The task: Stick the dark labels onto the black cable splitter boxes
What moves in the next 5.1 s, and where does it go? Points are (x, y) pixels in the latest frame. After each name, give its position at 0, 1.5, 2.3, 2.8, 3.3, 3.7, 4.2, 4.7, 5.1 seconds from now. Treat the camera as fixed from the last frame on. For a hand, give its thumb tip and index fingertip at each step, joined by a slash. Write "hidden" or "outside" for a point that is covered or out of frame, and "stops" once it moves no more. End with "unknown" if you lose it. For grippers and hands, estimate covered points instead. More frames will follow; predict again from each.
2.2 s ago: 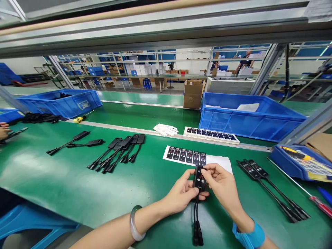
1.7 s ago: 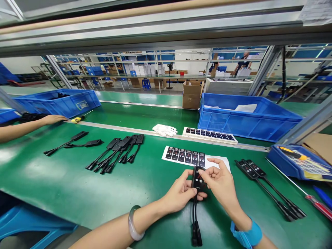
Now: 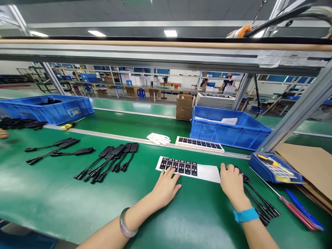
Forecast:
black cable splitter box: (134, 147) (175, 172) (186, 183) (187, 183) (188, 184) (189, 184) (189, 186) (184, 181) (184, 181)
dark label: (194, 169) (194, 175) (189, 182) (189, 183) (189, 184) (190, 184) (189, 185) (184, 180) (184, 178)
left hand: (179, 185)/(181, 175) (183, 177)/(180, 171) (189, 198)/(190, 180) (190, 199)/(191, 180) (192, 196)/(193, 181) (193, 196)/(193, 181) (193, 197)/(192, 183) (184, 178)/(187, 178) (187, 179)/(186, 178)
right hand: (224, 174)/(220, 165) (200, 169)/(200, 171) (193, 173)/(193, 175) (192, 174)/(192, 175) (191, 176)/(191, 176) (191, 175)/(191, 176) (190, 175)/(193, 171) (180, 190)/(182, 172) (185, 180)/(181, 171)

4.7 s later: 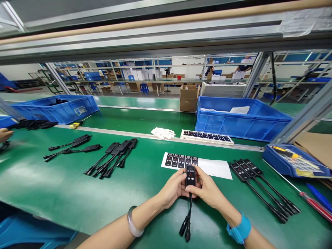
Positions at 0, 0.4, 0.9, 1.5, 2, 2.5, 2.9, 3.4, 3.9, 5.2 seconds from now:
black cable splitter box: (190, 177) (191, 177) (226, 167) (243, 173) stops
black cable splitter box: (132, 144) (132, 144) (132, 144) (132, 144) (132, 144) (131, 144) (155, 149) (192, 178) (195, 182) (190, 175)
dark label: (190, 176) (191, 174) (226, 166) (243, 173) stops
dark label: (195, 161) (195, 161) (195, 161) (195, 161) (198, 172) (201, 170) (203, 170) (198, 180) (195, 181) (190, 175)
left hand: (190, 174)/(193, 173) (194, 174)/(192, 172) (188, 181)/(192, 170) (187, 184)/(188, 174) (187, 183)/(188, 175) (141, 149)/(136, 142) (154, 154)/(154, 147) (197, 189)/(194, 177) (198, 198)/(198, 178) (188, 173)/(192, 171)
right hand: (186, 185)/(187, 167) (191, 175)/(186, 165) (231, 171)/(227, 163) (207, 163)/(203, 159) (202, 163)/(201, 164) (211, 161)/(210, 162) (211, 162)/(210, 162) (202, 166)/(202, 169) (198, 171)/(199, 174) (187, 184)/(187, 164)

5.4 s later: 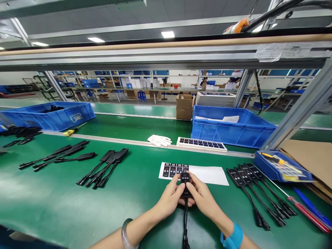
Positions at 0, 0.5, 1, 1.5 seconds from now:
black cable splitter box: (185, 184) (211, 171) (218, 177) hidden
dark label: (185, 180) (210, 170) hidden hidden
dark label: (186, 167) (186, 167) (186, 167) (195, 172)
left hand: (188, 183)/(188, 177) (189, 191)/(193, 181) (173, 186)/(181, 182) (148, 162)/(153, 153)
right hand: (188, 181)/(182, 171) (214, 178)/(212, 168) (193, 171)/(189, 166) (203, 169)/(202, 169)

